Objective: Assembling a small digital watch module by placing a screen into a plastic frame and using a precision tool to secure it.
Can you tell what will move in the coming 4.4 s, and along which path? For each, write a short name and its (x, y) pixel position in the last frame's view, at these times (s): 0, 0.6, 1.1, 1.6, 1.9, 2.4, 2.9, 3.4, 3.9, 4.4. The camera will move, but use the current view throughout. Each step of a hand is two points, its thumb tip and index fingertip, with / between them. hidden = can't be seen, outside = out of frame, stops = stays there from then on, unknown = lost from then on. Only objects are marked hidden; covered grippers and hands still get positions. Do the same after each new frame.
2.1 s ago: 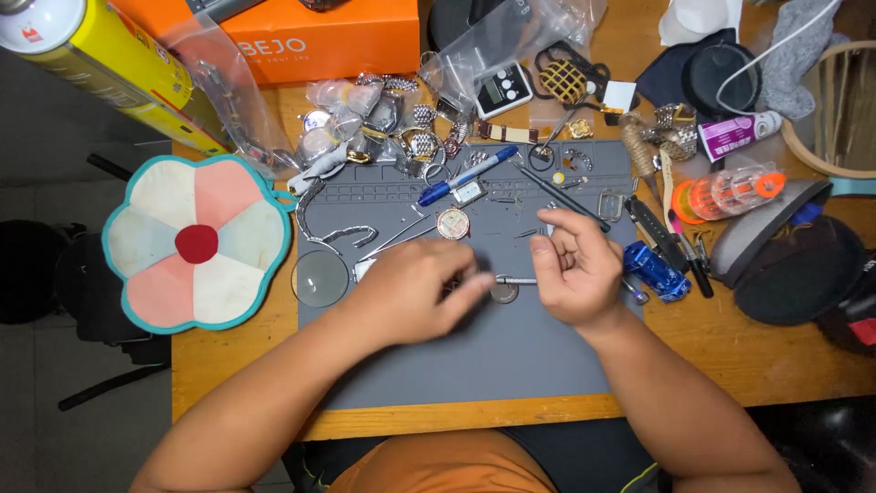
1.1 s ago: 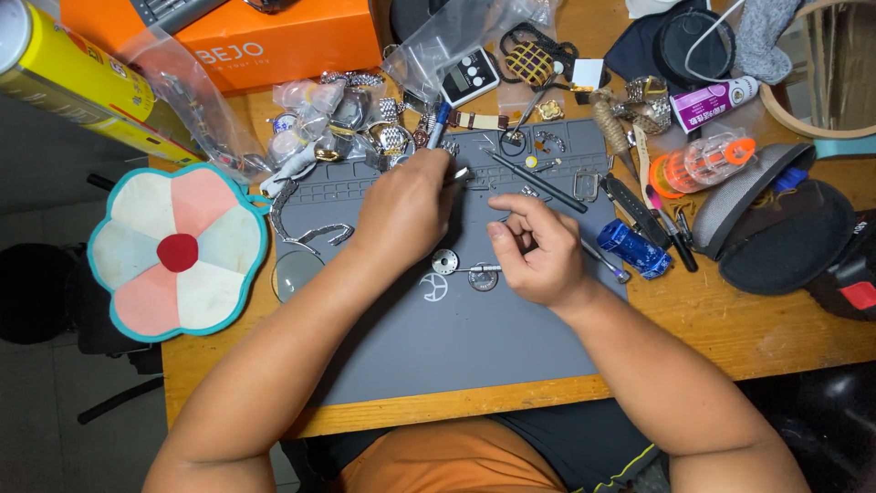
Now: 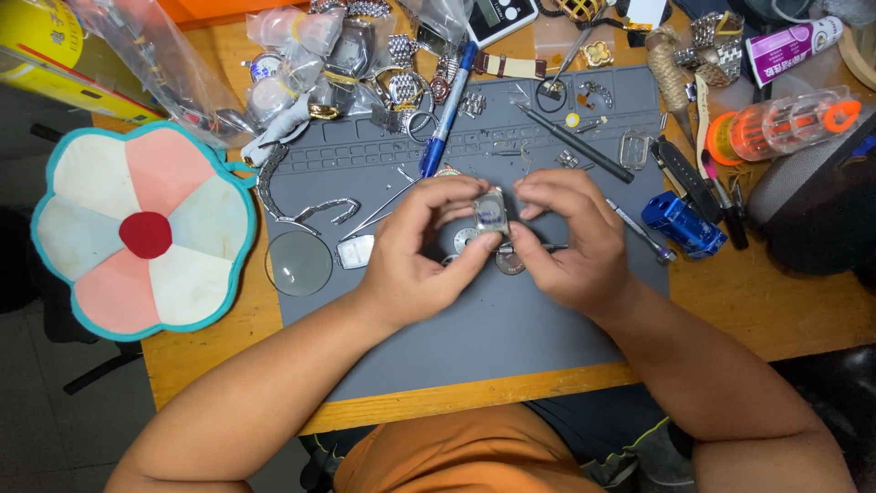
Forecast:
rectangular silver watch case: (490, 212) (415, 180) (364, 157) stops
round rose-gold watch case: (449, 190) (449, 190) (467, 190) (486, 190) (422, 141) (395, 132) (473, 165) (496, 181) (496, 184) (494, 191)
round watch dial with movement: (459, 185) (459, 185) (459, 185) (459, 185) (459, 185) (454, 184) (512, 178) (498, 186) (497, 186) (495, 194)
left hand: (493, 236)/(475, 190) (378, 161)/(373, 152) (448, 213)/(471, 172) (461, 189)/(493, 158) (394, 149)/(418, 110) (363, 146)/(385, 106) (462, 195)/(470, 137) (484, 205)/(502, 153) (492, 206)/(503, 156) (496, 209)/(505, 164)
right hand: (513, 216)/(521, 191) (528, 211)/(535, 182) (535, 200)/(534, 170) (510, 214)/(529, 163) (526, 189)/(515, 164) (463, 197)/(463, 172) (541, 174)/(541, 155) (518, 180)/(519, 174) (514, 185)/(527, 161) (511, 184)/(514, 171)

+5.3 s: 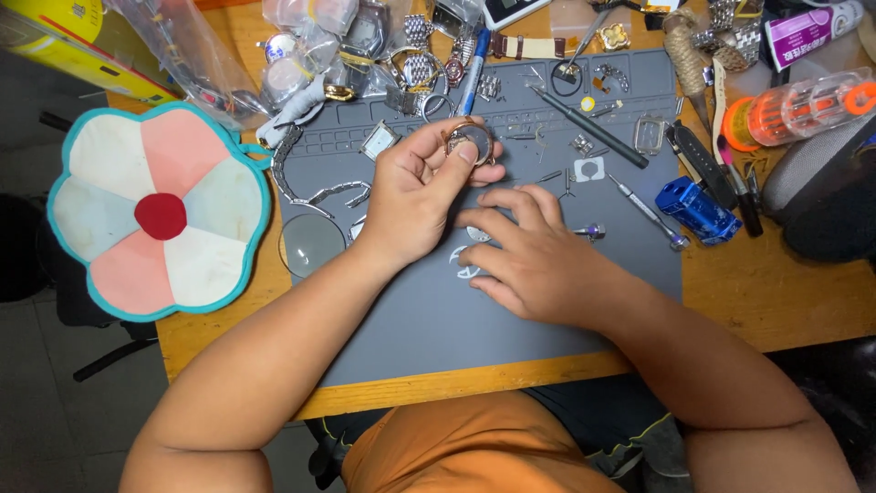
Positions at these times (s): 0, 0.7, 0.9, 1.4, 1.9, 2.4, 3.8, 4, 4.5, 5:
round rose-gold watch case: (469, 144) (475, 133) (484, 139) (506, 158) (508, 162) (506, 164) (513, 188) (514, 189) (513, 193) (491, 158)
round watch dial with movement: (469, 144) (475, 132) (483, 139) (504, 154) hidden hidden hidden hidden hidden hidden
white plastic spacer ring: (464, 263) (483, 234) (534, 171) (518, 167) (509, 167) (507, 169) (512, 199) (513, 200) (512, 201) (493, 161)
left hand: (471, 147)/(483, 127) (460, 156)/(473, 106) (467, 161)/(480, 117) (490, 179)/(508, 135) (487, 178)/(505, 134) (494, 184)/(509, 141) (496, 202)/(521, 158) (496, 204)/(518, 170) (501, 202)/(519, 189) (478, 171)/(491, 149)
right hand: (473, 280)/(468, 259) (482, 257)/(483, 250) (515, 191)/(546, 140) (514, 181)/(513, 156) (515, 183)/(506, 170) (515, 182)/(509, 172) (526, 188)/(526, 170) (526, 186)/(522, 172) (524, 190)/(520, 175) (547, 209)/(546, 205)

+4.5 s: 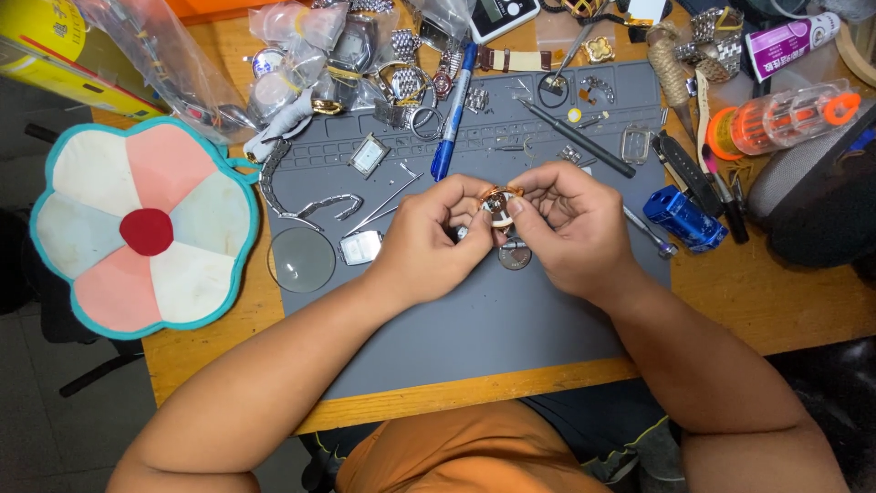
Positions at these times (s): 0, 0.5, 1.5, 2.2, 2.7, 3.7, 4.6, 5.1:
round rose-gold watch case: (500, 207) (477, 171) (489, 177) (469, 185) (462, 178) (472, 189) (508, 186) (510, 186)
white plastic spacer ring: (500, 214) (480, 174) (489, 178) (470, 186) (464, 179) (475, 190) hidden hidden
round metal case back: (515, 255) (515, 255) (509, 193) (517, 195) (490, 277) (505, 250) (516, 189) (514, 187)
left hand: (488, 215)/(505, 203) (464, 185)/(477, 162) (462, 181)/(486, 169) (465, 179)/(482, 179) (452, 173)/(476, 173) (467, 184)/(477, 182) (487, 206)/(504, 167) (492, 205)/(508, 164)
right hand: (511, 203)/(506, 189) (533, 222)/(533, 218) (527, 194)/(527, 163) (533, 196)/(536, 179) (490, 262)/(486, 274) (519, 247)/(507, 231) (519, 195)/(536, 160) (529, 177)/(530, 156)

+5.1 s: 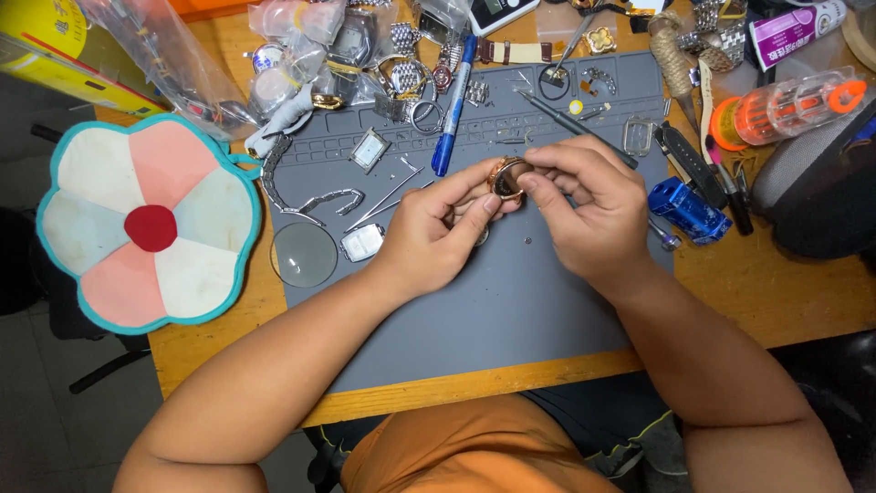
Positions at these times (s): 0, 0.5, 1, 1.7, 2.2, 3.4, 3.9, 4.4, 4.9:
round rose-gold watch case: (511, 178) (510, 180) (514, 188) (508, 190) (504, 179) (499, 196) (499, 207) (498, 209) (497, 201)
left hand: (493, 198)/(508, 157) (496, 199)/(508, 158) (501, 207)/(511, 162) (499, 208)/(510, 172) (494, 195)/(503, 161) (493, 197)/(503, 184) (488, 207)/(506, 192) (497, 215)/(509, 201) (491, 204)/(502, 195)
right hand: (530, 169)/(530, 148) (529, 172)/(525, 156) (528, 178)/(528, 168) (531, 171)/(532, 168) (524, 173)/(516, 151) (510, 199)/(507, 190) (508, 213)/(508, 196) (510, 209)/(505, 197) (505, 205)/(505, 188)

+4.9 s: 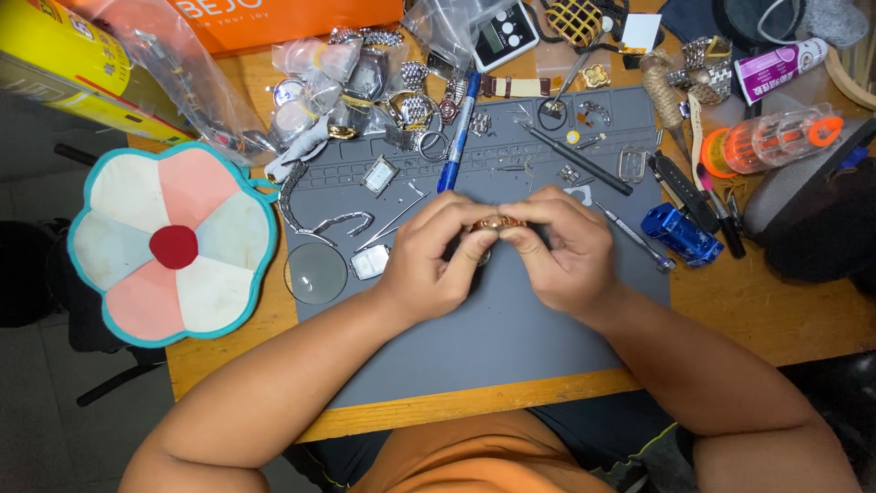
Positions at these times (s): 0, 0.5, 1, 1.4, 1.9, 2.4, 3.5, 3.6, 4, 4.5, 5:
round rose-gold watch case: (498, 223) (503, 213) (510, 210) (511, 221) (507, 206) (508, 194) (514, 207) (514, 207) (514, 207) hidden hidden
black and white digital timer: (502, 36) (502, 36) (502, 36) (502, 36) (502, 36) (502, 36) (493, 35) (494, 35) (516, 34) (445, 200) (453, 202)
clear plastic bag: (456, 22) (456, 22) (456, 22) (456, 22) (456, 22) (456, 22) (456, 22) outside outside (470, 14) (470, 14)
left hand: (492, 226)/(503, 217) (497, 218)/(499, 189) (492, 218)/(496, 202) (498, 221)/(498, 212) (492, 213)/(495, 197) (459, 200)/(487, 178) (526, 329)/(551, 307) (525, 324)/(550, 302) (494, 261)/(510, 231) (416, 185)/(453, 175) (416, 183)/(458, 171)
right hand: (506, 226)/(506, 210) (511, 214)/(514, 200) (522, 212)/(522, 199) (526, 221)/(525, 211) (513, 215)/(520, 196) (525, 188)/(509, 169) (505, 61)/outside (502, 69)/outside (508, 67)/outside (472, 215)/(462, 195) (472, 213)/(459, 197)

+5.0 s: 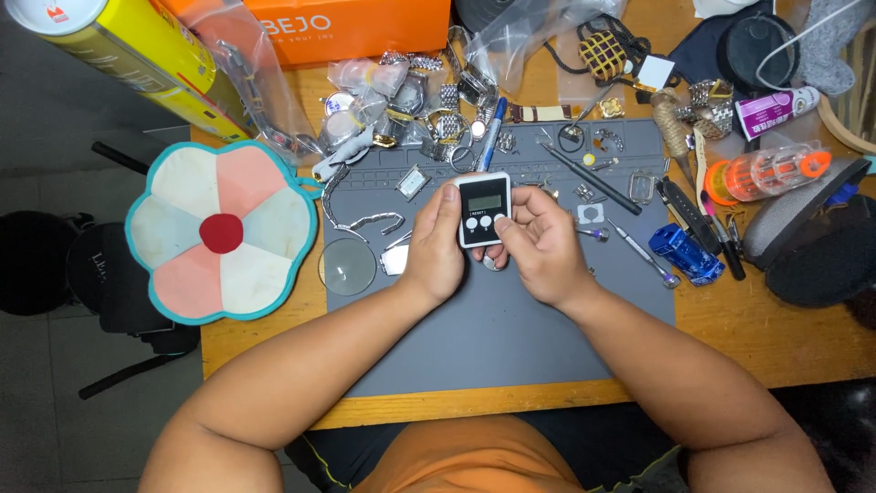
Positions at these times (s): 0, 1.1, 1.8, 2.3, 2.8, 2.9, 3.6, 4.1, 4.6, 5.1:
black and white digital timer: (482, 210) (490, 213) (492, 215) (494, 214) (500, 217) (500, 217) (495, 213) (498, 211) (505, 204) (509, 204)
left hand: (451, 190)/(488, 182) (455, 190)/(494, 180) (456, 194)/(496, 184) (463, 196)/(501, 184) (468, 197)/(499, 181) (468, 198)/(499, 184) (465, 190)/(493, 180) (468, 193)/(497, 180) (491, 223)/(502, 191) (494, 219)/(501, 199)
right hand: (498, 220)/(487, 206) (503, 223)/(495, 213) (494, 228)/(492, 207) (495, 226)/(496, 206) (492, 226)/(500, 201) (493, 227)/(501, 199) (505, 224)/(494, 195) (505, 223)/(493, 194) (507, 217)/(503, 192) (510, 217)/(508, 194)

